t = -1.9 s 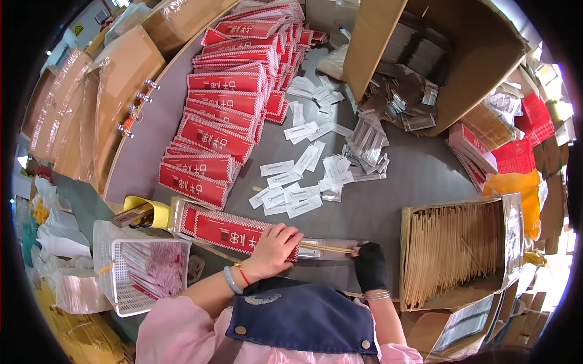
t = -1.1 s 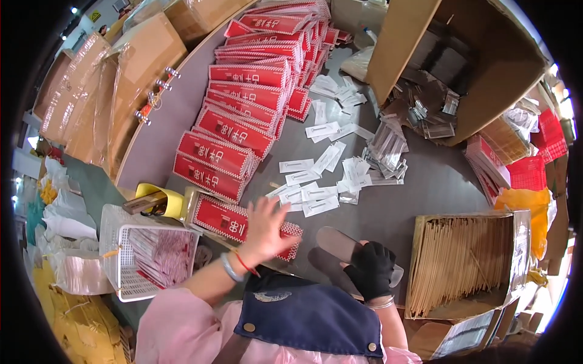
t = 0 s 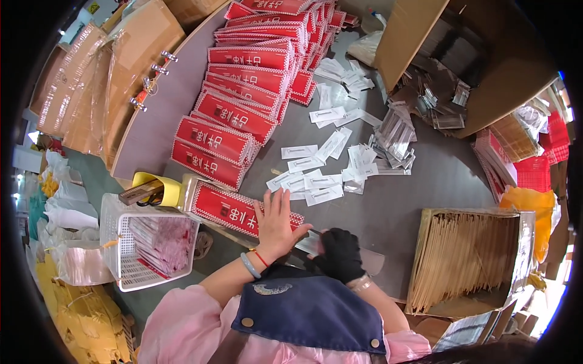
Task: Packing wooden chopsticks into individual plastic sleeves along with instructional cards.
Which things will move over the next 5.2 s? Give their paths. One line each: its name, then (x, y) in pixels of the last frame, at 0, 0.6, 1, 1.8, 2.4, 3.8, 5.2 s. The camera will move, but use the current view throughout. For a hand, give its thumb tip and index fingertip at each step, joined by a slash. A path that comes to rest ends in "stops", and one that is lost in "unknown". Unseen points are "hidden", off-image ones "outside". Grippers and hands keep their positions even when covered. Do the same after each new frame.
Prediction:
flat metal insertion guide: (337, 252) (328, 247) (328, 247) (328, 247) (328, 247) (374, 245) (339, 246)
red printed sleeve: (244, 217) (245, 215) (245, 215) (245, 215) (245, 215) (240, 168) (212, 139)
bunch of clear plastic packets: (394, 138) (391, 142) (378, 170) (372, 195) stops
left hand: (311, 228)/(286, 193) (368, 197)/(375, 175) (338, 177)/(344, 160) (366, 201)/(365, 181) (353, 211)/(351, 202) (288, 203)/(290, 199) (329, 176)/(329, 174)
right hand: (311, 258)/(321, 234) (385, 138)/(393, 122) (369, 166)/(382, 154) (448, 278)/(452, 277) (460, 283)/(464, 280) (356, 255)/(371, 235) (449, 277)/(457, 274)

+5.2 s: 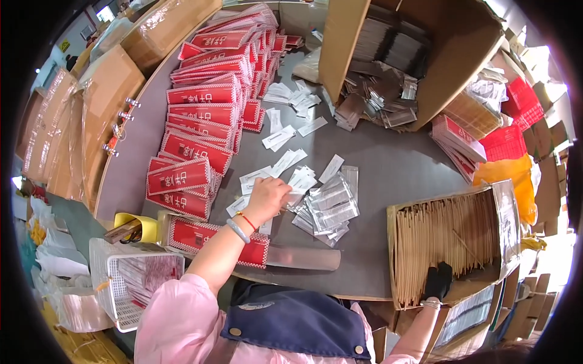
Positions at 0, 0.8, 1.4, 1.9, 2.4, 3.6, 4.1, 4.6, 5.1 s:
flat metal insertion guide: (299, 258) (299, 258) (299, 258) (326, 255) (335, 255) (300, 254) stops
red printed sleeve: (217, 242) (220, 244) (225, 245) (228, 247) (177, 179) stops
pair of wooden chopsticks: hidden (442, 231) (309, 253) hidden hidden hidden hidden hidden hidden
clear packet with white card: hidden hidden hidden hidden hidden hidden (336, 216) (294, 257) (293, 255)
left hand: (289, 196)/(288, 193) (288, 259)/(292, 247) (283, 268)/(288, 243) (295, 263)/(301, 259) (284, 254)/(273, 225) (273, 217)/(265, 216) (330, 222)/(326, 213) (281, 257)/(284, 242) (275, 254)/(274, 242)
right hand: (435, 267)/(443, 261) (437, 267)/(438, 262) (330, 261)/(330, 257) (313, 271)/(319, 246) (327, 266)/(341, 245) (405, 249)/(412, 243) (430, 258)/(433, 256) stops

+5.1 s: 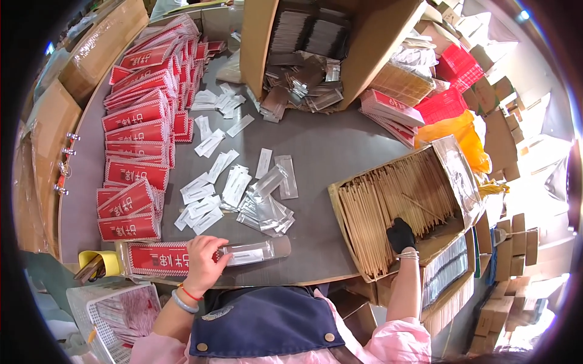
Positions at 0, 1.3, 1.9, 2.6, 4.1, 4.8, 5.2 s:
flat metal insertion guide: (256, 251) (270, 247) (281, 250) (253, 255) (253, 255) (285, 240) (276, 253)
red printed sleeve: (173, 258) (163, 259) (109, 204) (109, 204) (109, 204) hidden hidden
red printed sleeve: hidden hidden (173, 259) (173, 261) (182, 260) (140, 213) (120, 200)
left hand: (230, 257)/(226, 245) (240, 259)/(244, 246) (228, 258)/(201, 232) (241, 208)/(231, 195) (241, 272)/(237, 243) (195, 233)/(193, 229) (228, 260)/(199, 229)
right hand: (390, 228)/(392, 224) (255, 262)/(260, 240) (277, 266)/(281, 241) (286, 247)/(292, 224) (282, 254)/(276, 247) (279, 258)/(286, 233) (273, 271)/(276, 246)

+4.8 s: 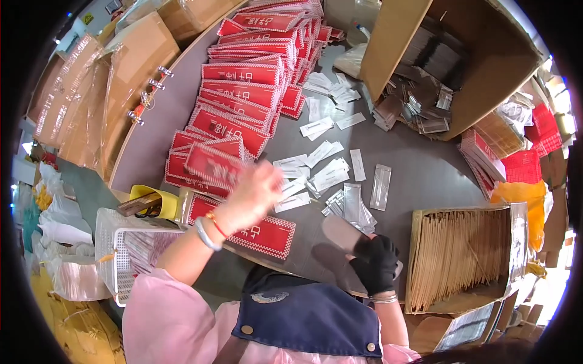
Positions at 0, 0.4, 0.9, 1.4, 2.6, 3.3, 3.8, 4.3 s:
flat metal insertion guide: (360, 246) (346, 256) (312, 246) (339, 255) (344, 260) (322, 255) stops
red printed sleeve: (223, 170) (204, 150) stops
clear packet with white card: hidden hidden hidden hidden hidden hidden (350, 221) (328, 256)
bunch of clear plastic packets: (351, 207) (351, 207) (351, 207) (351, 207) (351, 207) (350, 222) (358, 222) (358, 222)
left hand: (275, 209)/(276, 204) (293, 244)/(276, 206) (292, 241)/(280, 203) (293, 248)/(284, 217) (296, 249)/(282, 215) (320, 186)/(322, 181) (339, 227)/(344, 210) (315, 257)/(319, 245)
right hand: (344, 260)/(362, 240) (333, 271)/(347, 248) (324, 241)/(341, 219) (340, 271)/(349, 248) (344, 277)/(355, 252) (357, 235)/(353, 216) (440, 274)/(449, 271) (454, 273)/(457, 271)

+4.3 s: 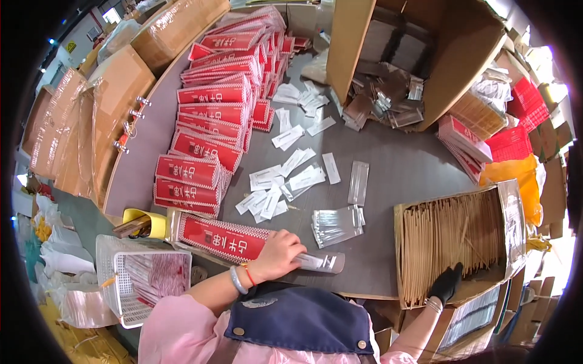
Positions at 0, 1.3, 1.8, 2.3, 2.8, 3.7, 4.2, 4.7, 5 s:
flat metal insertion guide: (312, 262) (344, 252) (333, 260) (328, 263) (296, 255) (312, 256) (312, 256) (312, 256) (324, 252)
red printed sleeve: (228, 241) (198, 170) (191, 158) stops
pair of wooden chopsticks: hidden hidden hidden hidden hidden hidden (376, 237) (314, 255) hidden
clear packet with white card: hidden hidden hidden hidden hidden (340, 222) (316, 258) (302, 261) hidden
left hand: (302, 264)/(305, 252) (242, 198)/(243, 189) (279, 251)/(263, 220) (281, 254)/(265, 222) (283, 248)/(270, 215) (331, 225)/(331, 213) (304, 261)/(305, 248) (290, 270)/(295, 242) (299, 264)/(308, 244)
right hand: (451, 267)/(454, 264) (341, 263)/(358, 243) (329, 273)/(341, 251) (323, 277)/(333, 255) (290, 266)/(297, 240) (436, 268)/(442, 263) (403, 265)/(404, 259) (340, 260)/(341, 256) (301, 268)/(311, 246)

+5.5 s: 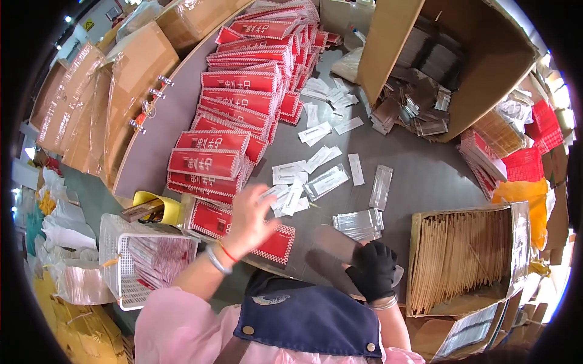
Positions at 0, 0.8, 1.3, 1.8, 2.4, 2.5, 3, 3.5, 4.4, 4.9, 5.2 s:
flat metal insertion guide: (356, 253) (328, 256) (328, 256) (328, 256) (328, 256) (328, 256) (359, 253) (344, 263) (323, 255) stops
red printed sleeve: (241, 232) (241, 232) (241, 232) (241, 232) (252, 235) (255, 235) (231, 186) (205, 159) stops
pair of wooden chopsticks: hidden hidden hidden (452, 248) (332, 253) (328, 252) hidden hidden hidden hidden hidden
pair of wooden chopsticks: hidden hidden hidden hidden hidden hidden hidden hidden hidden (408, 236) (317, 252)
clear packet with white card: hidden hidden (352, 221) (338, 243) (323, 253) hidden hidden hidden hidden hidden hidden
clear packet with white card: hidden hidden hidden hidden hidden hidden hidden hidden (336, 187) (322, 254) (313, 256)
left hand: (274, 221)/(273, 196) (297, 212)/(287, 201) (340, 229)/(336, 219) (330, 248)/(331, 238) (308, 264)/(315, 239) (311, 264)/(318, 239) (283, 222)/(285, 219) (294, 252)/(279, 216) (326, 197)/(322, 185) (302, 257)/(308, 241) (297, 265)/(304, 240)
right hand: (346, 268)/(363, 248) (340, 259)/(354, 238) (440, 277)/(446, 274) (446, 278)/(448, 275) (357, 260)/(358, 256) (347, 260)/(352, 254) (344, 266)/(359, 246) (331, 276)/(343, 254) (442, 279)/(449, 276) (426, 273)/(428, 266) (344, 264)/(342, 258)

